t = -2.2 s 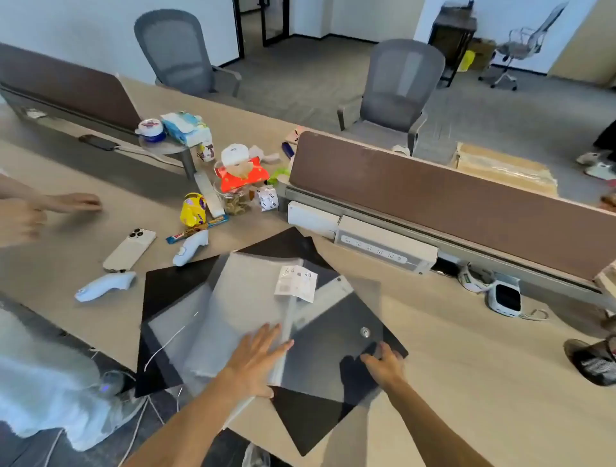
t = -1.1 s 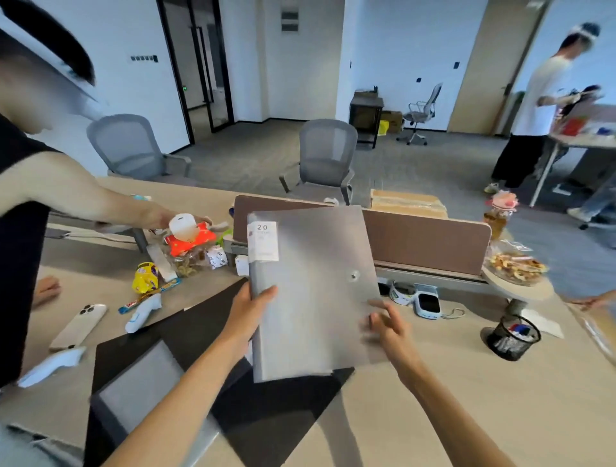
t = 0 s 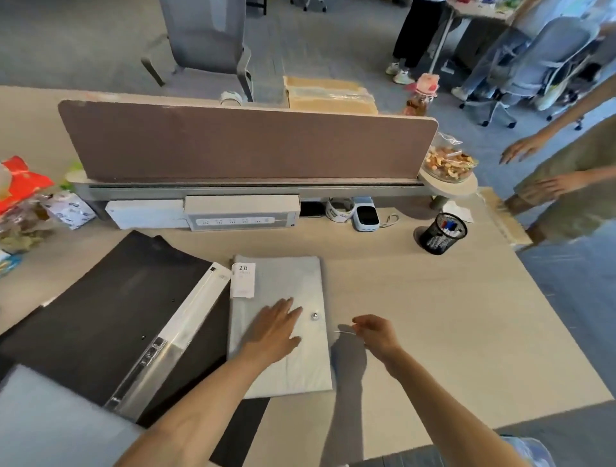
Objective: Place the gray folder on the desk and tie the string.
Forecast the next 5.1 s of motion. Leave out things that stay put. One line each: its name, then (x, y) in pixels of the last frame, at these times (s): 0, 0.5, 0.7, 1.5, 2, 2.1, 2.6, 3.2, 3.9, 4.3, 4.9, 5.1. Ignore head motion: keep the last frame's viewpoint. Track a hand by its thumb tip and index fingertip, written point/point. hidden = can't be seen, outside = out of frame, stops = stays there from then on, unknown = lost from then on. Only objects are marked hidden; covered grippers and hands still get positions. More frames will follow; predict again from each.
translucent gray folder with string: (279, 325) (287, 345) (298, 357) (320, 354) (299, 360) stops
left hand: (299, 334)/(299, 303) (309, 394)/(324, 349) (327, 391)/(333, 358) (373, 354)/(343, 342) (340, 355)/(332, 347) (335, 360)/(329, 350) (323, 362)/(311, 337) (324, 361)/(307, 335) (305, 357)/(299, 330) stops
right hand: (358, 333)/(351, 325) (378, 370)/(370, 356) (375, 345)/(366, 337) (383, 331)/(392, 339) (364, 335)/(363, 340) (357, 335)/(356, 339) (326, 338)/(327, 339) (353, 335)/(353, 338) (352, 390)/(339, 369) (340, 343)/(339, 345) (357, 369)/(345, 357) (358, 394)/(348, 368)

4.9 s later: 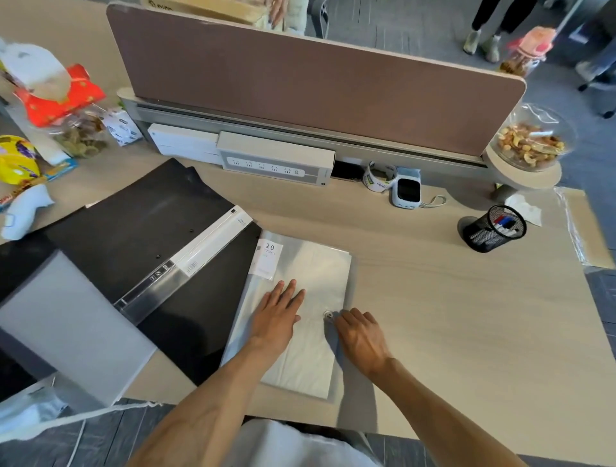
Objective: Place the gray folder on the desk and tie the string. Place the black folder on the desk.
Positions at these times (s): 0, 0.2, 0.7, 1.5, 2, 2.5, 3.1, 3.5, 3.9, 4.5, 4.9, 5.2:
translucent gray folder with string: (291, 311) (291, 311) (293, 312) (306, 312) (393, 304) (410, 309) (404, 305) stops
black folder with white spine label: (181, 267) (181, 267) (181, 267) (181, 267) (181, 267) (181, 267) (179, 268) (170, 267) (172, 254) (204, 247) (223, 256) (259, 280)
left hand: (297, 310)/(301, 284) (297, 310)/(301, 284) (297, 310)/(302, 285) (280, 277)/(275, 262) (370, 276)/(360, 255) (340, 274)/(333, 255) (177, 294)/(170, 271) (156, 294)/(159, 264) (133, 256)/(131, 236) (120, 238)/(114, 215) (156, 243)/(151, 226) (204, 269)/(211, 240)
right hand: (347, 341)/(338, 326) (342, 364)/(339, 337) (323, 325)/(335, 329) (354, 306)/(352, 308) (438, 305)/(443, 306) (389, 270)/(386, 264) (292, 279)/(310, 276) (254, 293)/(263, 288) (271, 276)/(282, 255) (262, 219)/(266, 199) (268, 249)/(279, 235) (284, 260)/(313, 252)

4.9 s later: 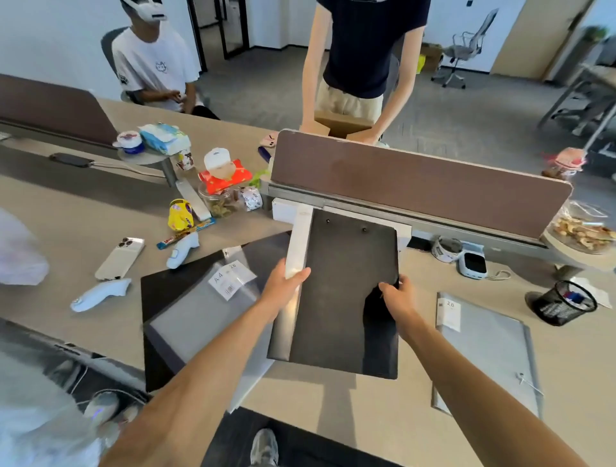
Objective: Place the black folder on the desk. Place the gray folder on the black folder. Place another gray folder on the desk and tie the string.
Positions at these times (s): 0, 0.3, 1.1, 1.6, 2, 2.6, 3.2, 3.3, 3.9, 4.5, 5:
translucent gray folder with string: (488, 356) (488, 356) (488, 356) (491, 363) (494, 358) (370, 339) (401, 358) (420, 366) (490, 377) (490, 366) (490, 366)
black folder with white spine label: (339, 291) (358, 318) (368, 336) (366, 334) (366, 334) (366, 334) (401, 353) (419, 361) (488, 374) (486, 363) (486, 363)
translucent gray folder with string: (217, 313) (217, 313) (217, 313) (217, 313) (217, 313) (217, 313) (217, 313) (217, 313) (217, 313) (217, 313) (249, 306)
left hand: (309, 270)/(301, 260) (320, 301)/(322, 281) (392, 344)/(402, 344) (465, 360)/(446, 344) (473, 346)/(464, 340) (343, 327)/(334, 321) (372, 339)/(366, 325) (391, 350)/(387, 336) (459, 361)/(450, 350) (319, 317)/(321, 310) (254, 297)/(257, 293)
right hand: (380, 286)/(386, 278) (386, 300)/(406, 298) (443, 345)/(458, 343) (485, 377)/(489, 379) (484, 370)/(486, 368) (409, 347)/(413, 346) (426, 370)/(439, 369) (445, 380)/(457, 377) (526, 372)/(527, 364) (362, 314)/(362, 309) (309, 298)/(313, 297)

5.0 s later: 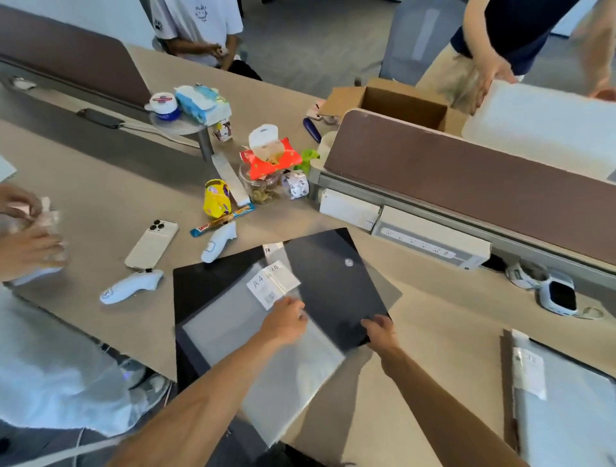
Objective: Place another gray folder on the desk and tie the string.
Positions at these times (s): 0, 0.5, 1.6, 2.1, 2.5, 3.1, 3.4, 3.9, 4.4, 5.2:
translucent gray folder with string: (294, 323) (291, 325) (335, 317) (479, 280) (449, 301) (365, 325) (356, 337) (355, 335) (356, 335) (362, 340)
left hand: (301, 313)/(302, 306) (299, 322)/(301, 305) (294, 239)/(295, 228) (457, 303)/(429, 289) (422, 301)/(395, 279) (347, 294)/(337, 272) (345, 335)/(360, 314) (403, 383)/(402, 340) (413, 376)/(387, 328) (369, 366)/(377, 349)
right hand: (365, 322)/(367, 321) (362, 314)/(364, 320) (408, 329)/(407, 320) (559, 350)/(565, 339) (548, 364)/(551, 364) (440, 357)/(444, 349) (441, 381)/(431, 369) (464, 385)/(457, 384) (500, 392)/(488, 385) (429, 365)/(426, 365)

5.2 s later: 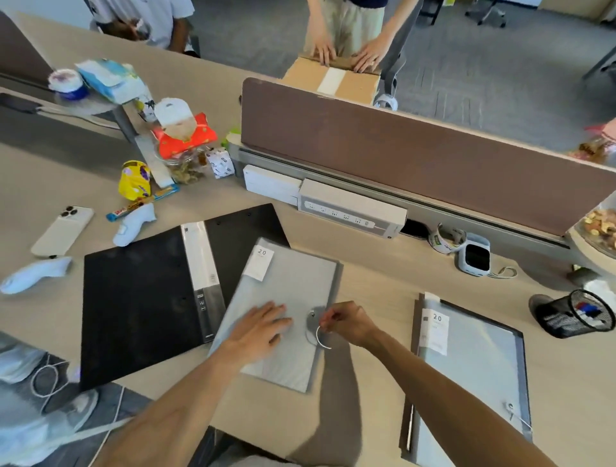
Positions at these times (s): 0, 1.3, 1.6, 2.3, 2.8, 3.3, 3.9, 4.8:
translucent gray folder with string: (279, 313) (278, 313) (277, 312) (279, 314) (278, 313) (278, 313) (279, 313) (292, 314)
left hand: (278, 337)/(290, 320) (288, 335)/(302, 309) (287, 335)/(305, 308) (287, 333)/(284, 288) (288, 332)/(284, 287) (287, 332)/(284, 288) (279, 319)/(284, 290) (262, 294)/(262, 287)
right hand: (332, 330)/(325, 330) (335, 322)/(336, 321) (319, 349)/(321, 348) (318, 308)/(324, 301) (330, 339)/(323, 325) (315, 331)/(318, 328) (324, 325)/(322, 326) (337, 324)/(335, 331)

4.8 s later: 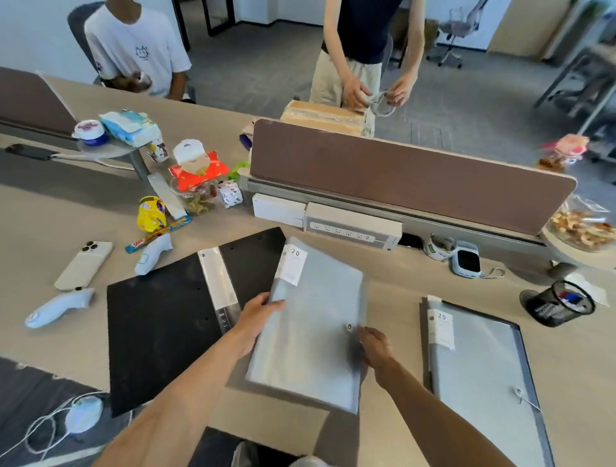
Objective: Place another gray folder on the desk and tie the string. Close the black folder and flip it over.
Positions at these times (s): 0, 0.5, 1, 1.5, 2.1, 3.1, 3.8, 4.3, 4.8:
translucent gray folder with string: (311, 323) (412, 368) (488, 393) (488, 391) (488, 385) stops
black folder with white spine label: (219, 294) (219, 294) (219, 294) (219, 294) (219, 294) (225, 302) (288, 341) (291, 344) (291, 325)
left hand: (285, 304)/(283, 299) (377, 338)/(376, 324) (453, 364)/(448, 361) (460, 358)/(451, 356) (362, 340)/(355, 327) (233, 333)/(233, 305) (284, 356)/(282, 332) (281, 415)/(297, 349) (275, 373)/(297, 335)
right hand: (354, 327)/(352, 335) (483, 397)/(470, 392) (556, 398)/(543, 405) (536, 387)/(533, 391) (412, 330)/(406, 321) (274, 347)/(285, 332) (368, 369)/(380, 355) (383, 377)/(383, 362) (384, 363)/(381, 366)

